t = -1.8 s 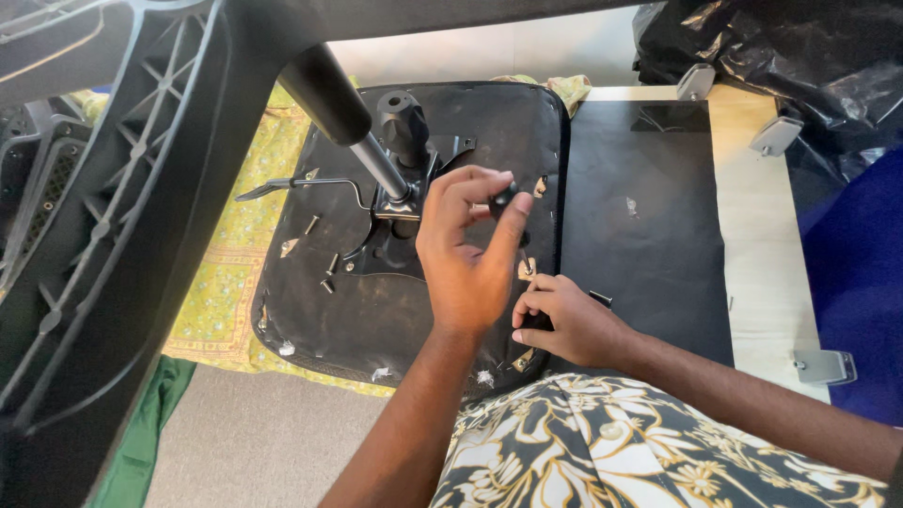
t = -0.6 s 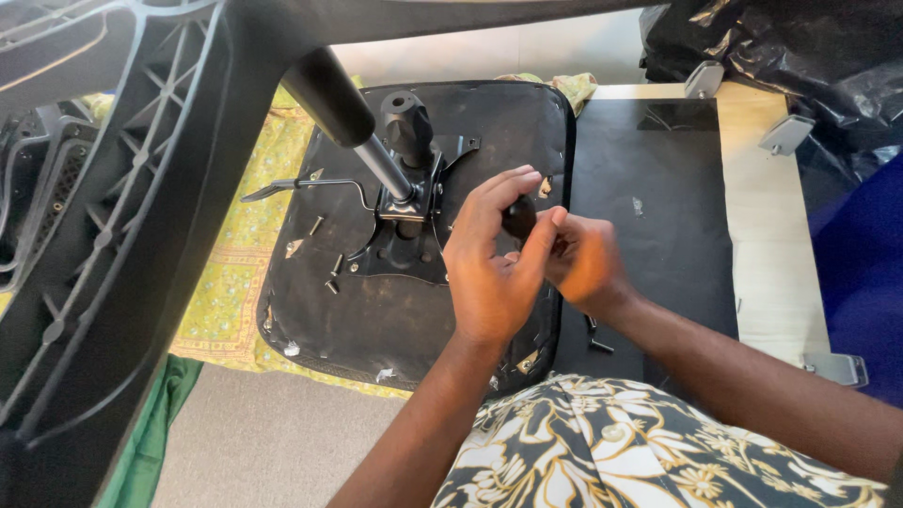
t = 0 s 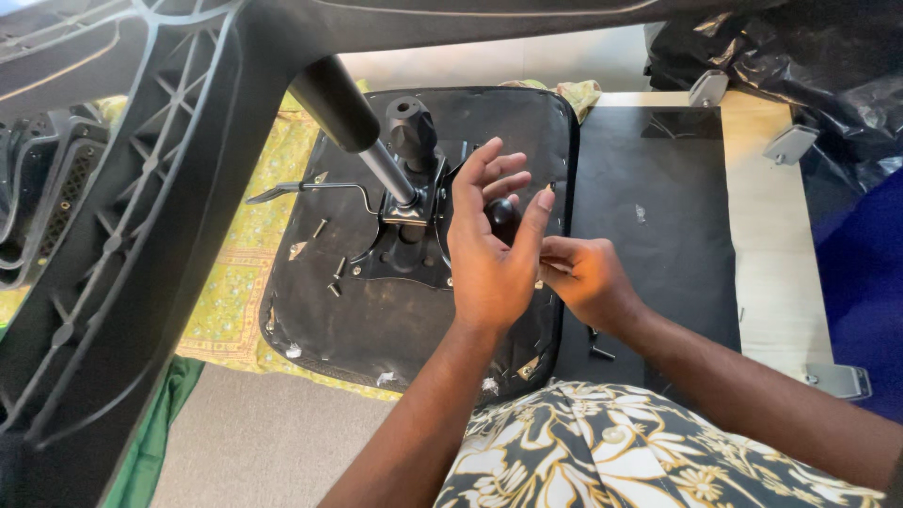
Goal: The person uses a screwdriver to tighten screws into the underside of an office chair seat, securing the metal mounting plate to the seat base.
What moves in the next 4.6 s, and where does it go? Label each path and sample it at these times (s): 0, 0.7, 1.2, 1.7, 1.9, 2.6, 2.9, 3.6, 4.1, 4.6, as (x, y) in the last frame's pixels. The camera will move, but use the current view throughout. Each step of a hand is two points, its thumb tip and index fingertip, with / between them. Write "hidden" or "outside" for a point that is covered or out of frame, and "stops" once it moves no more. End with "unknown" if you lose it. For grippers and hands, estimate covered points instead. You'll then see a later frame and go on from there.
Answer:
black-handled screwdriver: (508, 223) (518, 229) (539, 213) (520, 224) (517, 223) (542, 203) (521, 221) (515, 220) (511, 227) (533, 218)
left hand: (545, 199)/(496, 147) (552, 198)/(526, 158) (564, 206)/(546, 170) (555, 202)/(537, 165) (555, 199)/(505, 150) (555, 203)/(523, 175) (557, 206)/(528, 176) (548, 203)/(516, 182) (547, 204)/(517, 172) (547, 207)/(531, 185)

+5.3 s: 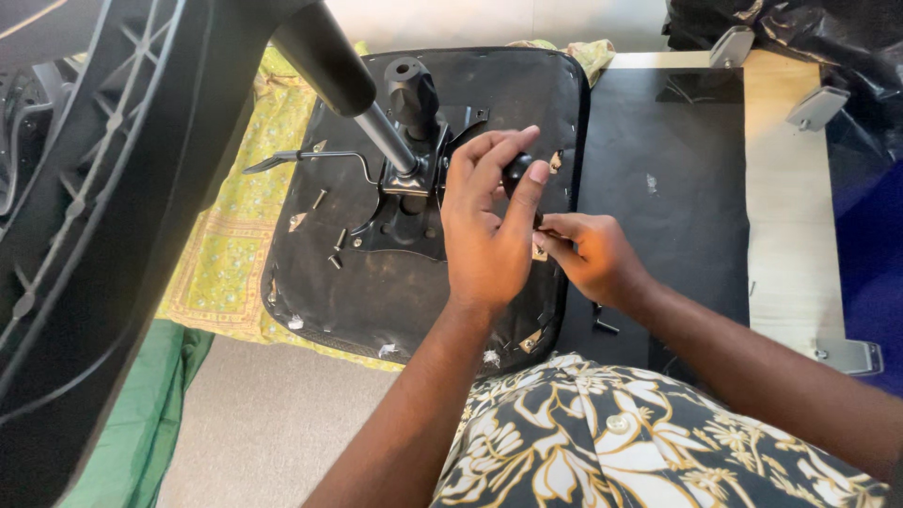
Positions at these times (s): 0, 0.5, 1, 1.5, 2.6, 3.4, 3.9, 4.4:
black-handled screwdriver: (523, 186) (503, 196) (504, 199) (512, 195) (521, 184) (497, 222) (514, 199) (525, 196)
left hand: (541, 168)/(530, 126) (520, 173)/(507, 155) (532, 179)/(503, 144) (539, 181)/(506, 146) (535, 182)/(511, 142) (534, 190)/(516, 176) (528, 190)/(489, 155) (511, 183)/(499, 148)

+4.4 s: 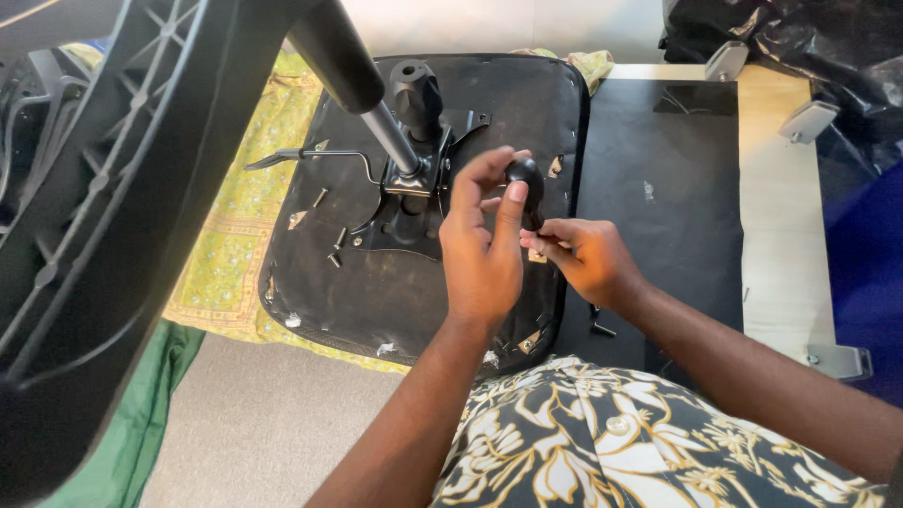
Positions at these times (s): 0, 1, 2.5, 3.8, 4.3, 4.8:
black-handled screwdriver: (531, 196) (556, 192) (548, 193) (554, 207) stops
left hand: (518, 182)/(506, 148) (569, 197)/(555, 166) (546, 184)/(548, 159) (337, 249)/(313, 244) (340, 253)/(329, 242) (339, 267)/(329, 254)
right hand: (536, 247)/(538, 238) (544, 245)/(544, 240) (558, 228)/(552, 167) (562, 188)/(544, 170) (573, 201)/(553, 174) (555, 186)/(552, 153)

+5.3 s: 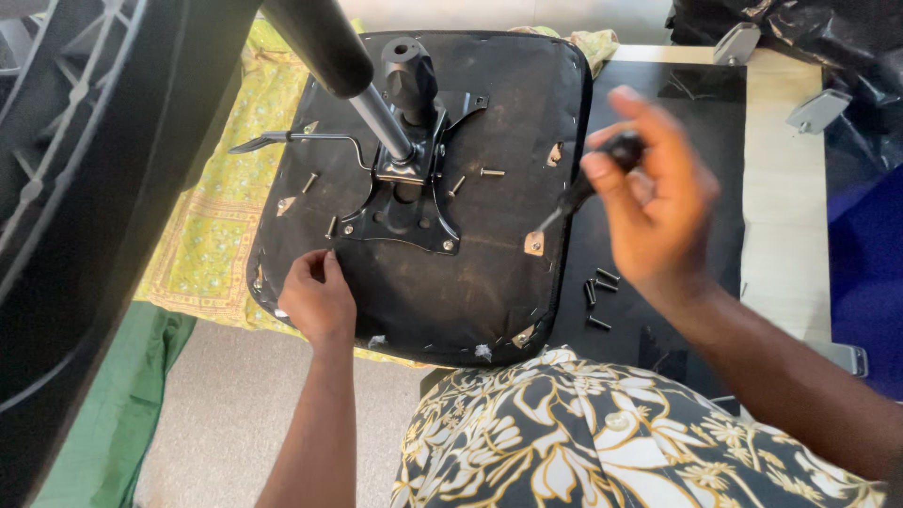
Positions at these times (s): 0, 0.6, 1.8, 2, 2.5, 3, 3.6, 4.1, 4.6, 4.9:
black-handled screwdriver: (586, 183) (628, 162) (743, 21) (681, 60) (676, 117) (653, 110) (629, 83) (624, 66) (591, 79) (566, 80)
dark metal screw: (347, 249) (372, 249) (530, 154) (558, 137) (573, 129) (570, 136) (560, 141) stops
left hand: (329, 252)/(324, 254) (384, 251)/(371, 242) (541, 158)/(533, 157) (540, 144)/(532, 145) (561, 152)/(552, 154) (561, 150)/(550, 151) (559, 154)/(551, 146) (560, 160)/(551, 147) (552, 161)/(543, 123) (553, 161)/(545, 119)
right hand: (596, 154)/(619, 100) (651, 124)/(665, 87) outside (724, 7)/outside (700, 66)/(702, 20) (669, 65)/(678, 21) (646, 35)/(661, 0) (646, 17)/outside (590, 43)/(598, 1) (568, 50)/outside

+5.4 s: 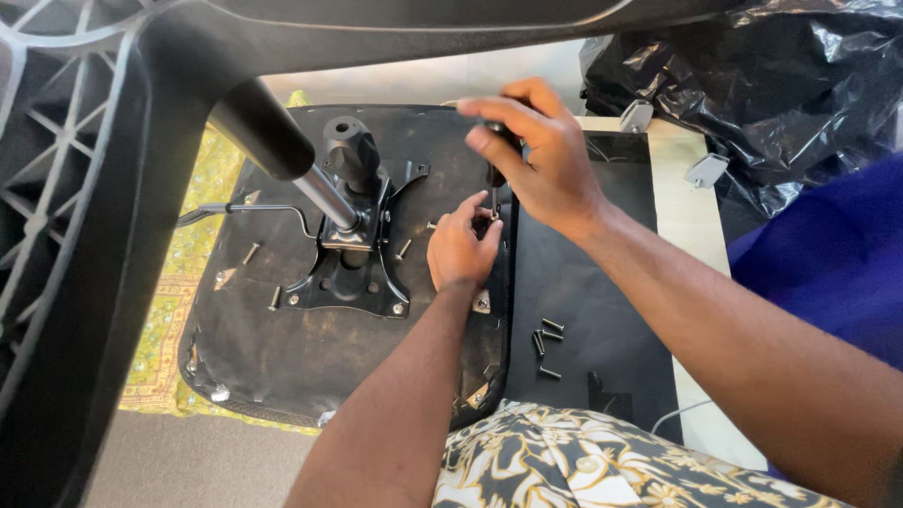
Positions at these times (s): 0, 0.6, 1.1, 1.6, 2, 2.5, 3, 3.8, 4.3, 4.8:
left hand: (498, 224)/(485, 195) (500, 222)/(491, 215) stops

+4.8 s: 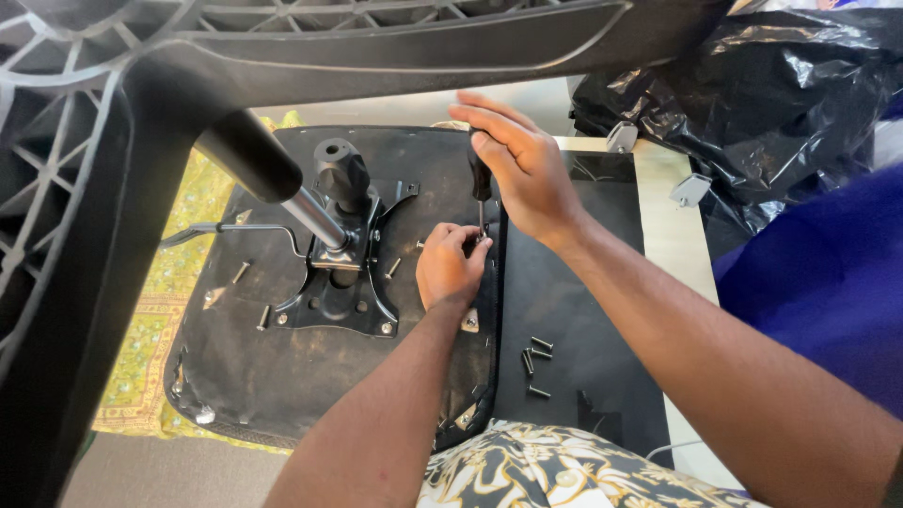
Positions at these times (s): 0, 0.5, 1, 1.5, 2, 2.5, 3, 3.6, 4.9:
right hand: (470, 145)/(455, 120) (465, 149)/(457, 127) (462, 161)/(450, 135) (465, 150)/(447, 117) (460, 154)/(454, 132) (466, 156)/(449, 128) (467, 158)/(460, 134) stops

